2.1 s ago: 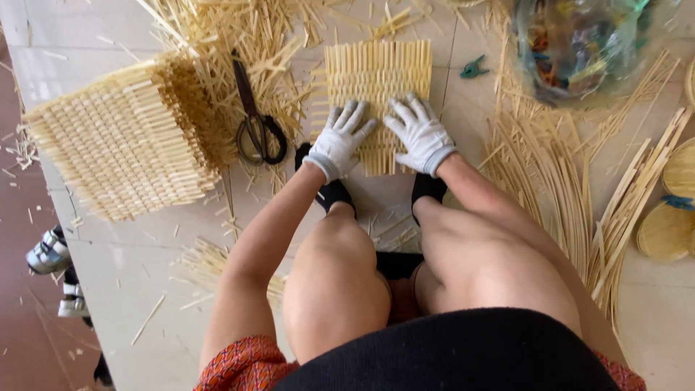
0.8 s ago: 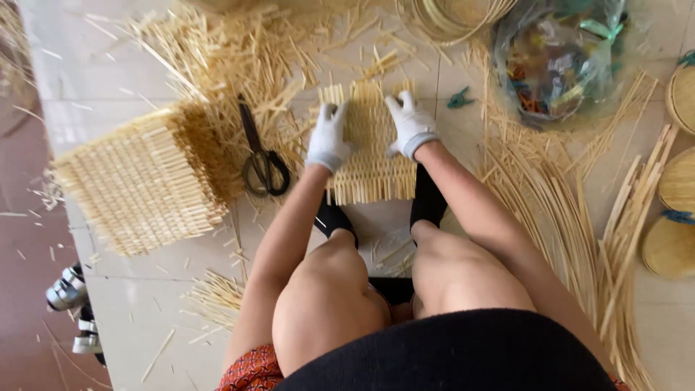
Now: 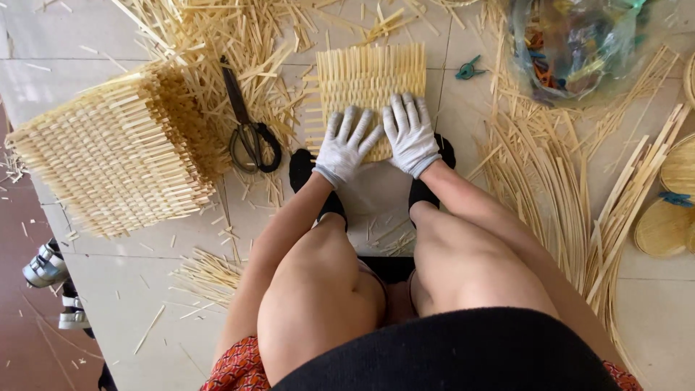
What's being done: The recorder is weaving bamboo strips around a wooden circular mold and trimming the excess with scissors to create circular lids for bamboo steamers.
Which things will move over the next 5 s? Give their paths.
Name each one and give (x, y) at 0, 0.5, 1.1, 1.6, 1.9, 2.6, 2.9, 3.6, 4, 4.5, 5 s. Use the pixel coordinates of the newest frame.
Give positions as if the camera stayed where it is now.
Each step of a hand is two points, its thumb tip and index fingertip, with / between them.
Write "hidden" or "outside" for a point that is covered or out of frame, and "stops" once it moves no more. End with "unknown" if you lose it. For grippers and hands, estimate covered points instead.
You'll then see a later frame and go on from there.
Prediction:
woven bamboo mat: (370, 102) (372, 115) (376, 126) stops
thin bamboo ring: hidden hidden hidden hidden hidden hidden outside outside outside outside (391, 132)
left hand: (372, 160)/(380, 124) (378, 161)/(384, 125) (366, 146)/(375, 122) (357, 129)/(333, 122) (352, 129)/(338, 122) (365, 137)/(373, 114) (365, 137)/(374, 113) (365, 136)/(373, 114) (364, 138)/(374, 115) (366, 138)/(375, 115) (332, 117)/(340, 102)
right hand: (383, 150)/(388, 104) (352, 98)/(355, 58) (394, 131)/(413, 115) (401, 126)/(428, 112) (403, 131)/(420, 118) (471, 11)/(470, 8) outside (481, 8)/outside (458, 18)/(479, 19) outside (454, 120)/(441, 130)

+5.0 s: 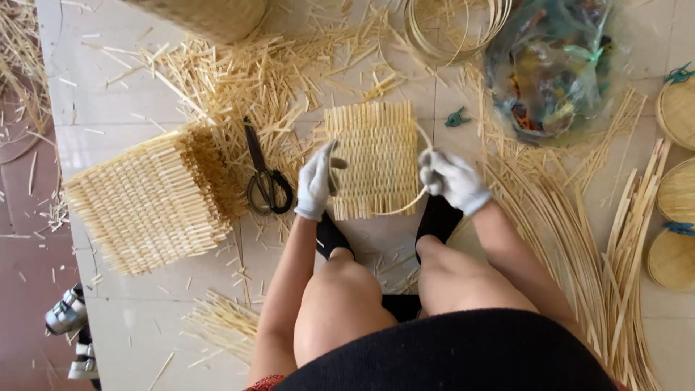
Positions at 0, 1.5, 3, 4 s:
woven bamboo mat: (372, 160) (372, 160) (371, 180) (377, 184)
thin bamboo ring: (380, 165) (370, 157) (372, 184) (377, 181)
left hand: (327, 154)/(335, 142) (328, 160)/(327, 146) (342, 172)/(337, 162) (368, 145)/(377, 136)
right hand: (436, 152)/(425, 162) (403, 147)/(406, 133) (399, 156)/(405, 146) (392, 143)/(392, 135)

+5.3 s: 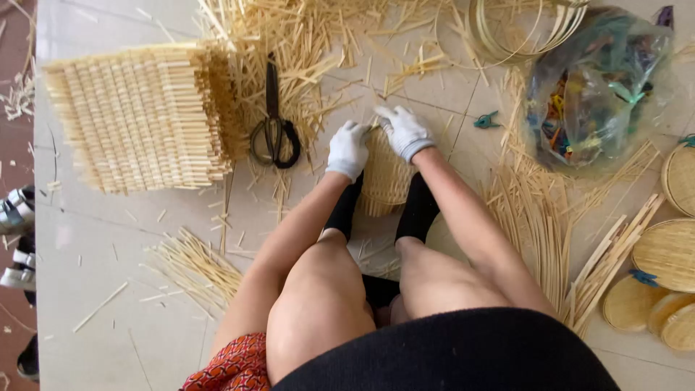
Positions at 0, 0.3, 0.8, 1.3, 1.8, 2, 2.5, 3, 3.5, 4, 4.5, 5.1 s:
woven bamboo mat: (387, 166) (386, 164) (387, 162) (398, 163) (394, 164) (400, 159) (396, 159) (392, 157) (395, 159) (399, 155) (418, 120) (426, 112)
thin bamboo ring: (387, 163) (386, 161) (386, 160) (397, 162) (394, 163) (403, 159) (395, 167) (391, 159) (395, 159) (398, 155) (416, 127) (422, 118)
round wooden mold with block handle: hidden hidden hidden hidden hidden hidden hidden hidden hidden hidden (407, 115) (426, 101)
left hand: (365, 136)/(369, 128) (364, 135)/(365, 128) (364, 126)/(362, 123) (391, 208)/(386, 205) (379, 192)/(382, 197) (372, 166)/(367, 177) (392, 127)/(385, 127) (391, 116)/(385, 117) (372, 129)/(371, 126) (375, 128)/(372, 126) (382, 141)/(386, 121) (397, 116)/(401, 106)
right hand: (381, 122)/(378, 111) (379, 118)/(382, 121) (376, 111)/(383, 118) (357, 139)/(363, 135) (356, 120)/(370, 133) (402, 101)/(406, 124) (428, 149)/(439, 133) (395, 109)/(400, 116) (399, 109)/(404, 113) (403, 108)/(406, 114) (435, 135)/(448, 114) (435, 120)/(440, 113)

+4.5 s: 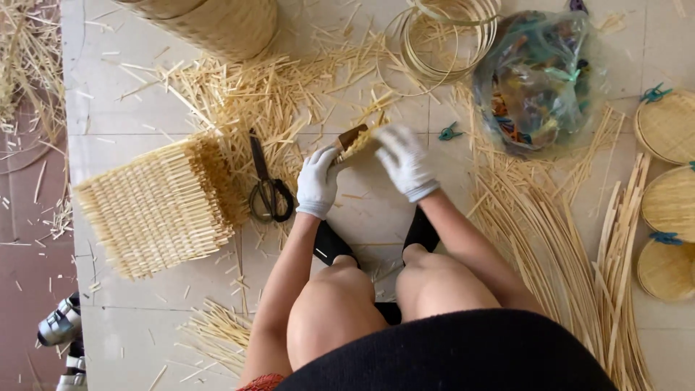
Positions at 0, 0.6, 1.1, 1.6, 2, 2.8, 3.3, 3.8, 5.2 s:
woven bamboo mat: (362, 139) (368, 132) (381, 169) (380, 149) (388, 124) (381, 148) (378, 149) (386, 158) (392, 159)
thin bamboo ring: (364, 146) (369, 137) (381, 171) (380, 152) (388, 127) (381, 149) (378, 151) (388, 161) (398, 165)
round wooden mold with block handle: (353, 138) (367, 123) (379, 163) (376, 146) (383, 124) (380, 145) (376, 144) (381, 146) (382, 154)
large black scissors: (265, 181) (265, 181) (265, 181) (265, 181) (265, 181) (265, 181) (270, 177) (299, 211) (366, 199)
left hand: (339, 164)/(336, 147) (345, 141)/(344, 131) (363, 207)/(360, 188) (343, 208)/(344, 200) (343, 210)/(345, 201) (322, 205)/(323, 196) (283, 197)/(263, 190) (319, 221)/(307, 216) (364, 213)/(357, 206)
right hand: (384, 148)/(387, 127) (383, 136)/(385, 129) (413, 189)/(400, 181) (358, 163)/(376, 122) (364, 146)/(393, 101) (380, 159)/(388, 126) (414, 159)/(406, 154) (405, 157)/(393, 135) (403, 168)/(403, 133)

